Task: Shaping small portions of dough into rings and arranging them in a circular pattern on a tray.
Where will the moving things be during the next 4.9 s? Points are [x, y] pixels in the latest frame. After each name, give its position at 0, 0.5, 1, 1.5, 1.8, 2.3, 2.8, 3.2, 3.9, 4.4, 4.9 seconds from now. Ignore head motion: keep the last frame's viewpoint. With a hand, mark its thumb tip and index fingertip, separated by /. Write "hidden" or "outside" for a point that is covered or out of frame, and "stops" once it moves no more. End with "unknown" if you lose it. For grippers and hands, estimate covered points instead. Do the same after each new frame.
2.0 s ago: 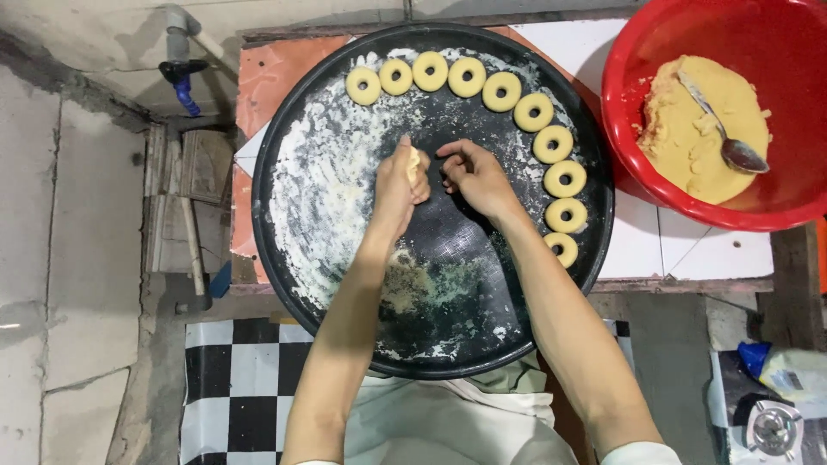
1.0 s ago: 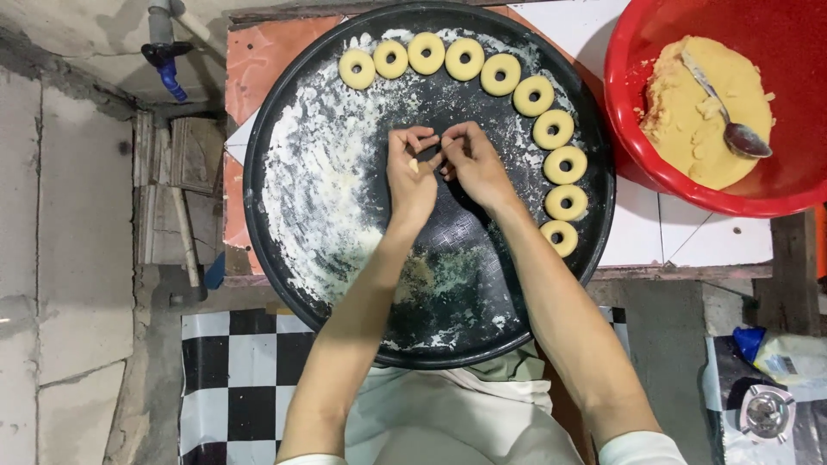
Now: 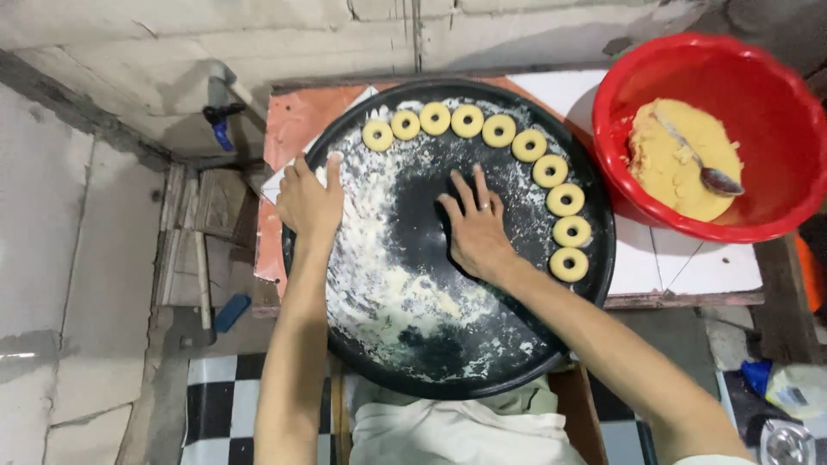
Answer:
small piece of yellow dough: hidden hidden [443, 206] [441, 204] [440, 203] [438, 201] [428, 199] [441, 213] hidden hidden hidden
left hand: [338, 159]/[303, 162] [346, 154]/[312, 149] [335, 153]/[299, 152] [338, 163]/[302, 160] [340, 163]/[301, 158] [348, 143]/[306, 145] [335, 154]/[302, 156] [345, 159]/[307, 157] [355, 160]/[307, 149] [357, 147]/[313, 145] [342, 156]/[305, 155]
right hand: [462, 240]/[442, 204] [410, 164]/[408, 128] [414, 140]/[421, 142] [426, 205]/[439, 204] [422, 215]/[439, 212] [415, 163]/[406, 128] [436, 160]/[436, 152] [457, 232]/[451, 226] [445, 231]/[448, 219] [417, 166]/[427, 145] [429, 145]/[430, 146]

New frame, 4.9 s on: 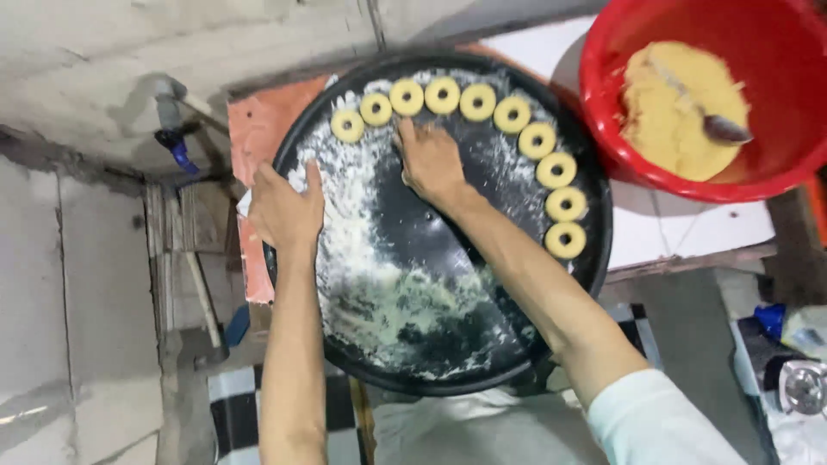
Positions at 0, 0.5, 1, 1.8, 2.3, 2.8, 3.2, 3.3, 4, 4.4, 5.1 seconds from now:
small piece of yellow dough: hidden [454, 207] hidden hidden hidden hidden hidden hidden [435, 178] [439, 179] [435, 185]
left hand: [315, 165]/[276, 169] [319, 167]/[277, 166] [310, 158]/[275, 157] [315, 167]/[282, 170] [313, 168]/[277, 171] [323, 165]/[279, 164] [331, 165]/[278, 158] [328, 163]/[277, 159] [318, 147]/[283, 164] [323, 156]/[280, 160] [324, 155]/[283, 155]
right hand: [406, 139]/[407, 140] [475, 243]/[460, 230] [403, 183]/[413, 160] [405, 169]/[416, 167] [435, 171]/[442, 171] [446, 235]/[450, 225] [418, 197]/[431, 184] [408, 194]/[421, 162] [392, 106]/[399, 114] [455, 197]/[447, 191] [425, 177]/[425, 145]

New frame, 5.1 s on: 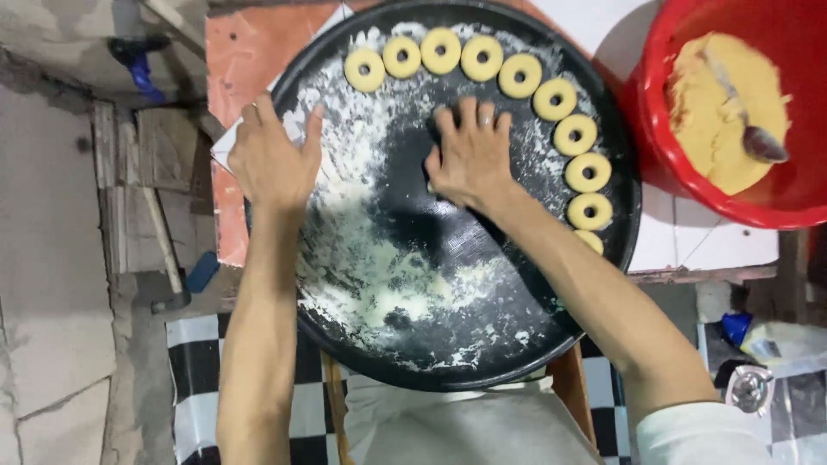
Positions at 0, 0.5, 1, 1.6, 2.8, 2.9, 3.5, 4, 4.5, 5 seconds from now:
small piece of yellow dough: [447, 170] [442, 173] [468, 192] hidden hidden hidden [443, 173] [435, 178] [437, 180] [440, 183]
left hand: [321, 112]/[270, 103] [313, 120]/[267, 125] [315, 123]/[261, 115] [325, 123]/[269, 111] [316, 121]/[262, 115] [315, 124]/[262, 116] [312, 105]/[263, 105] [313, 113]/[261, 108] [318, 119]/[260, 106] [318, 124]/[239, 93]
right hand: [436, 156]/[443, 119] [442, 105]/[446, 90] [494, 220]/[482, 203] [437, 170]/[454, 143] [422, 201]/[440, 198] [436, 214]/[447, 214] [428, 111]/[434, 77] [416, 190]/[426, 159] [422, 201]/[446, 199] [432, 122]/[447, 89]

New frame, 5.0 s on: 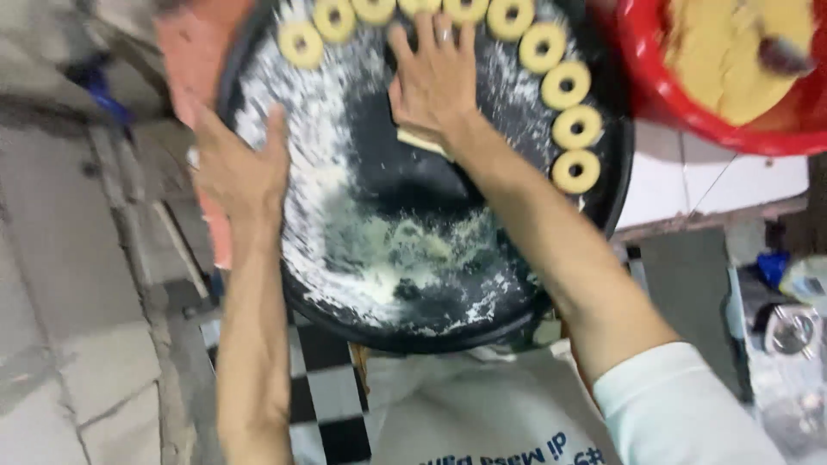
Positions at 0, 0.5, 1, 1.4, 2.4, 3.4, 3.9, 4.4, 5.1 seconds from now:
small piece of yellow dough: [420, 139] [417, 130] hidden hidden [413, 129] [427, 136] [434, 139] [437, 133] [435, 152]
left hand: [275, 108]/[186, 96] [284, 115]/[218, 128] [294, 104]/[223, 109] [284, 96]/[218, 94] [291, 120]/[226, 125] [269, 103]/[227, 115] [258, 107]/[222, 119] [273, 115]/[220, 118] [273, 107]/[216, 106]
right hand: [396, 75]/[402, 34] [431, 161]/[425, 139] [444, 181]/[435, 164] [390, 94]/[407, 65] [424, 151]/[416, 121] [393, 121]/[421, 88] [395, 43]/[399, 36] [463, 154]/[454, 142] [453, 164]/[444, 151]

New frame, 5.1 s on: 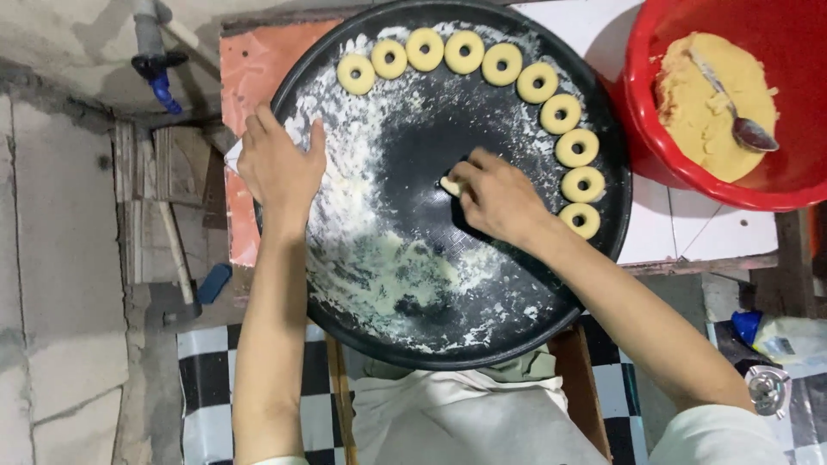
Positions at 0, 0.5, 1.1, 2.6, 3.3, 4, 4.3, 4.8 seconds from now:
small piece of yellow dough: [451, 186] [449, 177] [448, 168] [458, 180] [451, 175] [444, 169] [442, 160] [455, 155]
left hand: [319, 123]/[271, 112] [324, 124]/[270, 109] [331, 128]/[267, 110] [310, 102]/[274, 117] [318, 125]/[270, 115] [331, 120]/[272, 101] [315, 105]/[275, 121] [324, 122]/[271, 115]
right hand: [465, 199]/[459, 187] [417, 165]/[438, 130] [428, 89]/[428, 81] [422, 124]/[429, 102] [434, 178]/[456, 178] [424, 122]/[425, 96] [421, 95]/[426, 81] [468, 169]/[464, 157]

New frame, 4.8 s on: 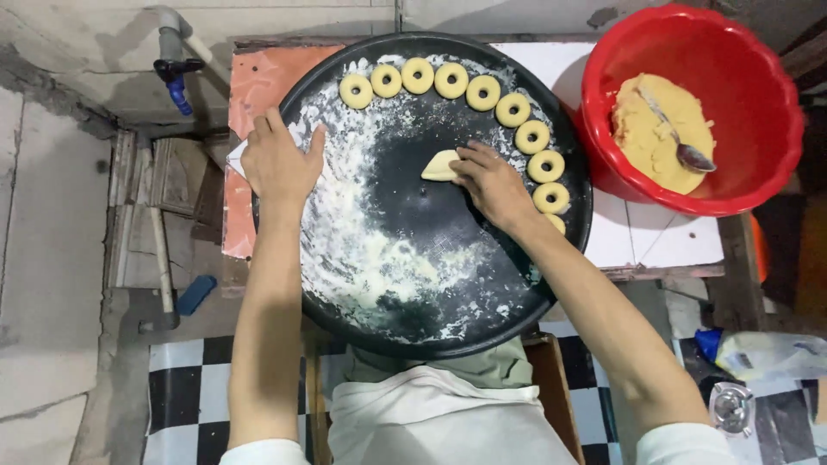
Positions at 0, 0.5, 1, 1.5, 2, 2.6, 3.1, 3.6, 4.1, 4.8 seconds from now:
small piece of yellow dough: [442, 165] [464, 192] [449, 202] [442, 196] [435, 190] [445, 191] hidden hidden hidden [463, 181]
left hand: [326, 129]/[279, 120] [328, 131]/[276, 114] [329, 124]/[282, 111] [330, 116]/[284, 98] [329, 112]/[286, 99] [334, 125]/[281, 110] [336, 132]/[282, 111] [332, 114]/[287, 102] [324, 108]/[287, 97] [320, 115]/[282, 110]
right hand: [454, 178]/[450, 168] [468, 199]/[473, 181] [446, 210]/[446, 193] [409, 168]/[427, 145] [416, 128]/[424, 103] [442, 215]/[444, 184] [440, 219]/[435, 202] [410, 153]/[418, 124] unknown

